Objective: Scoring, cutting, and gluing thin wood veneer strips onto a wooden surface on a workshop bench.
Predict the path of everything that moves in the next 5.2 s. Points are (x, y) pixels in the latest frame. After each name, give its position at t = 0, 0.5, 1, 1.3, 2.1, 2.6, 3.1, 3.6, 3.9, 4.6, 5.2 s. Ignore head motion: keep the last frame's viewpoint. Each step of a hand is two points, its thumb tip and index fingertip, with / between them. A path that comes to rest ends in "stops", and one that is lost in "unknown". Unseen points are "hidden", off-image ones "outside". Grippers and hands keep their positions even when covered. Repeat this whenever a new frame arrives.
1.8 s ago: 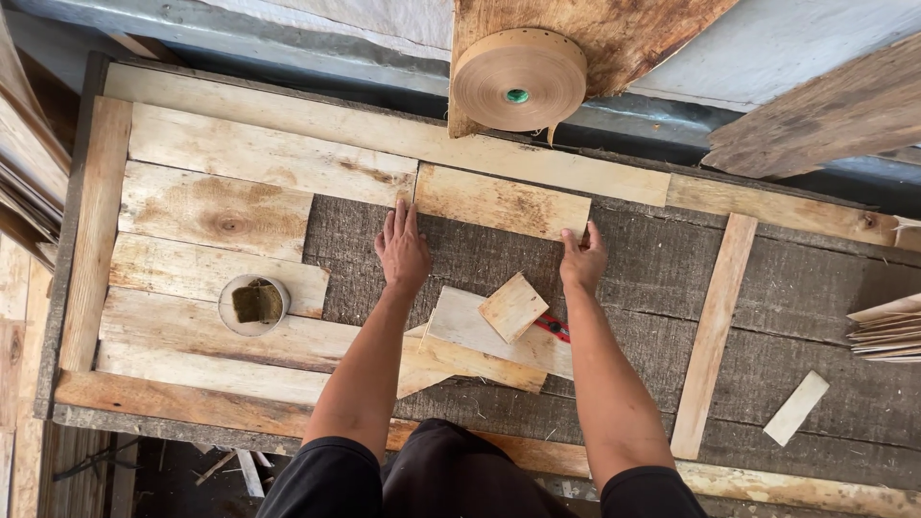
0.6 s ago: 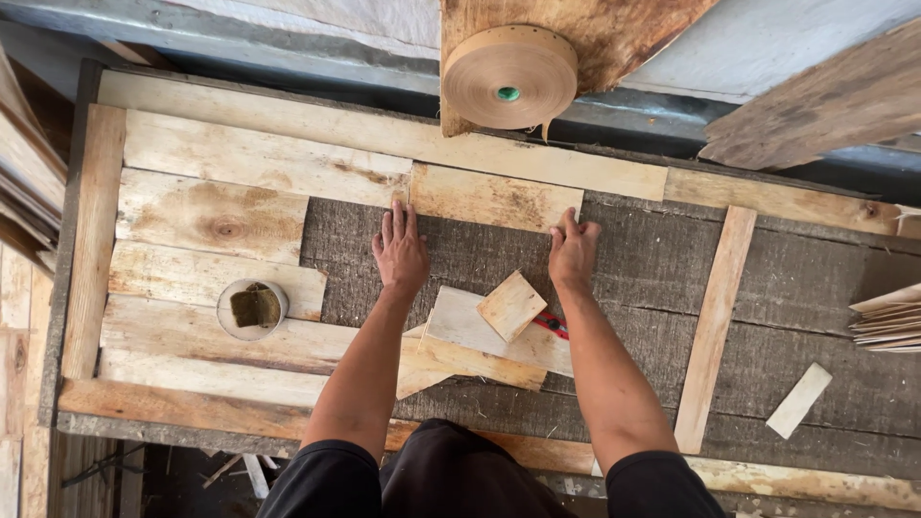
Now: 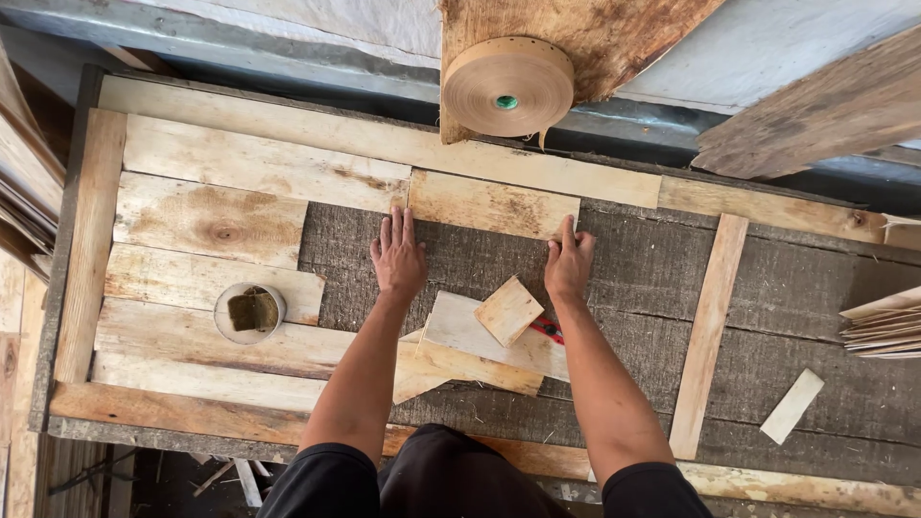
red utility knife: (547, 328) (547, 328) (547, 328) (547, 328) (556, 327) (584, 312) (586, 257) (584, 244) (574, 235) (572, 241) (585, 257)
left hand: (420, 243)/(403, 208) (422, 244)/(403, 208) (423, 245)/(405, 208) (420, 251)/(399, 218) (500, 274)/(506, 245) (509, 256)/(525, 230) (531, 238)/(519, 225) (535, 240)/(543, 220) (537, 241)/(539, 213) stops
right hand: (551, 242)/(570, 212) (558, 246)/(576, 221) (563, 249)/(583, 225) (569, 261)/(595, 236) (559, 335)/(567, 319) (583, 334)/(597, 322) (574, 276)/(593, 254) (579, 274)/(592, 232) (574, 262)/(577, 225) (572, 275)/(574, 235) (581, 284)/(587, 251)

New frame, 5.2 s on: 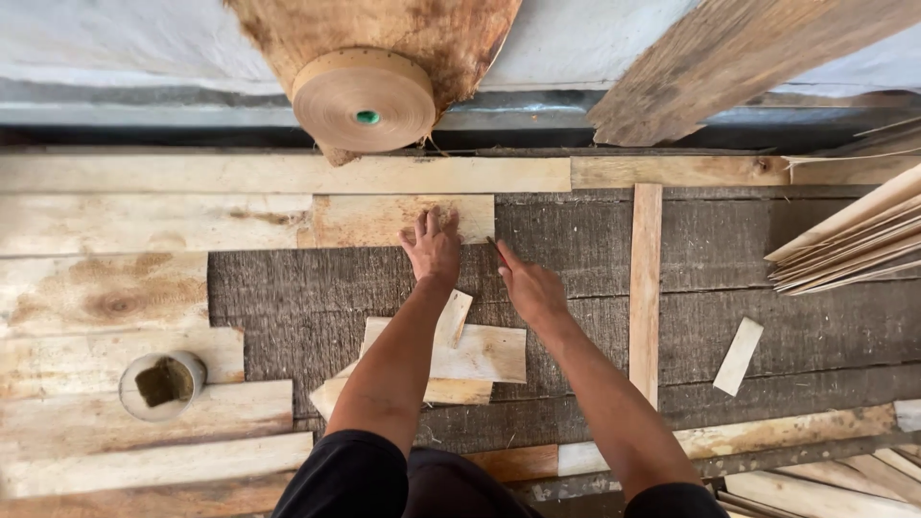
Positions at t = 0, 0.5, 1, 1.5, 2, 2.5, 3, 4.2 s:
red utility knife: (498, 250) (484, 229) (482, 227) (480, 227) (484, 234) (492, 244) (494, 298) (486, 299)
left hand: (457, 239)/(454, 211) (456, 241)/(455, 212) (457, 240)/(453, 212) (458, 242)/(453, 212) (460, 240)/(452, 211) (460, 240)/(453, 210) (454, 243)/(454, 210) (395, 254)/(385, 220)
right hand: (503, 277)/(503, 243) (496, 251)/(489, 217) (493, 249)/(485, 215) (489, 249)/(482, 215) (496, 262)/(489, 227) (502, 277)/(498, 240) (498, 313)/(505, 299) (471, 246)/(482, 212)

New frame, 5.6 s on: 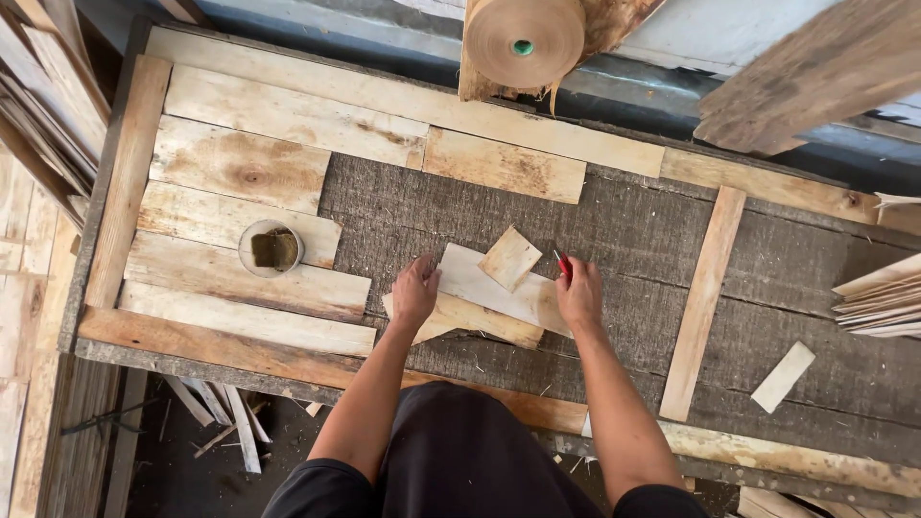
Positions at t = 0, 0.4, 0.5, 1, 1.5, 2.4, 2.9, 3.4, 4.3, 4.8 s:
red utility knife: (564, 266) (588, 301) (571, 325) (615, 328) (617, 330) (560, 280) (457, 243) (437, 231) (476, 221) (467, 220)
pale wide veneer strip: (504, 289) (509, 295) (509, 298) (523, 322) (519, 314) (481, 310) (393, 241) (385, 208) (401, 197) (401, 195)
yellowish notched veneer scrap: (482, 319) (482, 319) (482, 319) (482, 319) (482, 319) (500, 342) (475, 329) stops
left hand: (438, 272)/(431, 256) (427, 287)/(434, 265) (429, 293)/(439, 274) (448, 287)/(444, 287) (442, 300)/(445, 291) (428, 305)/(434, 298) (384, 255)/(385, 260) (393, 232)/(395, 235) (379, 239)/(375, 208) (385, 244)/(378, 208)
right hand: (561, 278)/(569, 259) (574, 308)/(586, 301) (556, 337)/(572, 317) (596, 323)/(598, 319) (602, 317)/(595, 313) (540, 271)/(547, 264) (436, 243)/(453, 230) (422, 259)/(453, 202) (470, 228)/(479, 211) (461, 225)/(471, 206)

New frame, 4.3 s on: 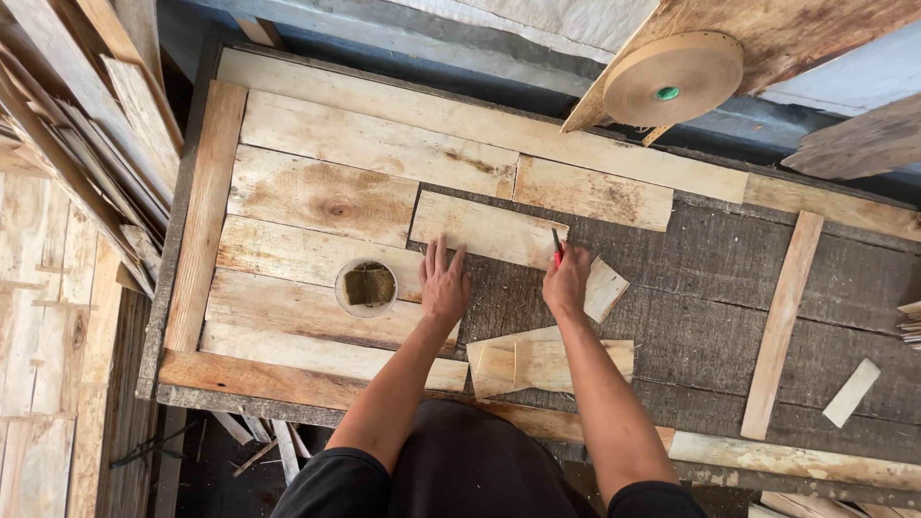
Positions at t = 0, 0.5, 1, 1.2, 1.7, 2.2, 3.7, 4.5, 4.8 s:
red utility knife: (558, 252) (547, 250) (547, 250) (546, 250) (544, 252) (548, 256) (579, 264) (569, 256) (567, 248)
left hand: (467, 274)/(461, 243) (470, 279)/(464, 243) (471, 273)/(464, 234) (472, 275)/(465, 233) (473, 276)/(464, 234) (474, 276)/(465, 233) (515, 258)/(536, 230) stops
right hand: (553, 259)/(562, 242) (542, 256)/(552, 236) (543, 253)/(554, 234) (542, 254)/(553, 234) (540, 255)/(549, 234) (545, 254)/(554, 233) (566, 271)/(577, 260) (558, 271)/(584, 244) (555, 268)/(582, 241)

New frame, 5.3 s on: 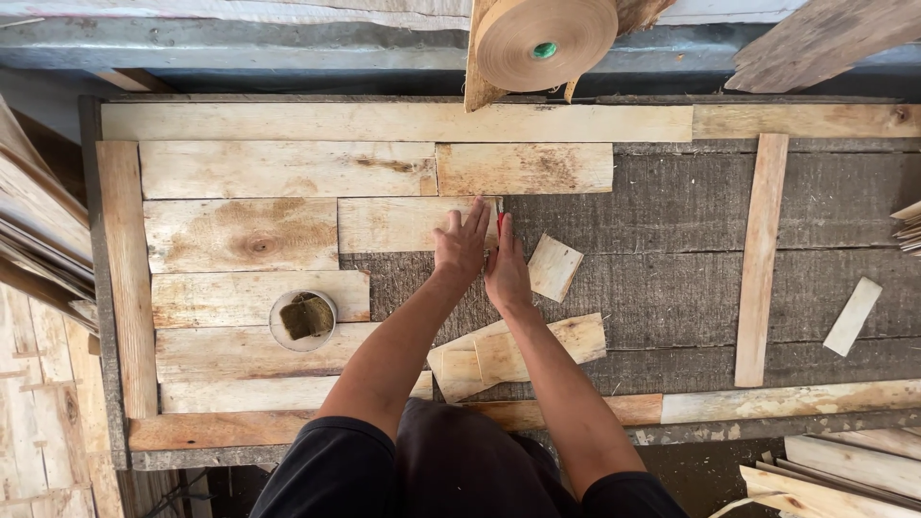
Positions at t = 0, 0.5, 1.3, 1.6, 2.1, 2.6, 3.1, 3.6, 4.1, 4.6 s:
red utility knife: (501, 222) (498, 217) (498, 220) (498, 221) (496, 223) (497, 236) (502, 267) (505, 218) (502, 214) (500, 211)
right hand: (493, 249)/(512, 212) (477, 247)/(510, 209) (480, 252)/(510, 211) (481, 254)/(510, 214) (483, 258)/(508, 218) (484, 276)/(508, 234) (491, 302)/(511, 261) (499, 252)/(514, 211) (495, 247)/(512, 207) (494, 239)/(510, 200)

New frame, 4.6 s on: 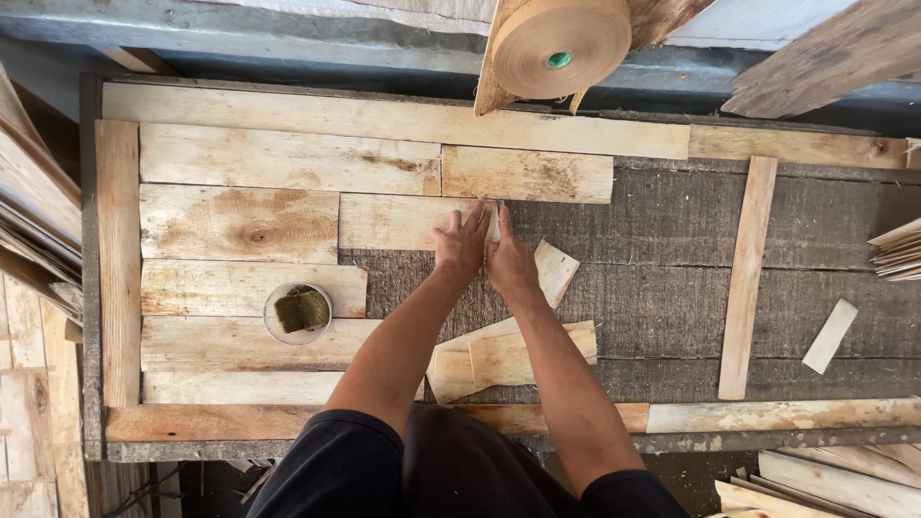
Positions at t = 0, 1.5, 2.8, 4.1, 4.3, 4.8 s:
red utility knife: (499, 214) (498, 225) (497, 253) (524, 239) (523, 234) (505, 234)
narrow veneer offcut: hidden hidden hidden (505, 237) (511, 237) (525, 238)
right hand: (492, 242)/(510, 204) (489, 260)/(505, 221) (485, 288)/(510, 251) (504, 258)/(532, 230) (513, 251)/(539, 224) (497, 254)/(519, 219)

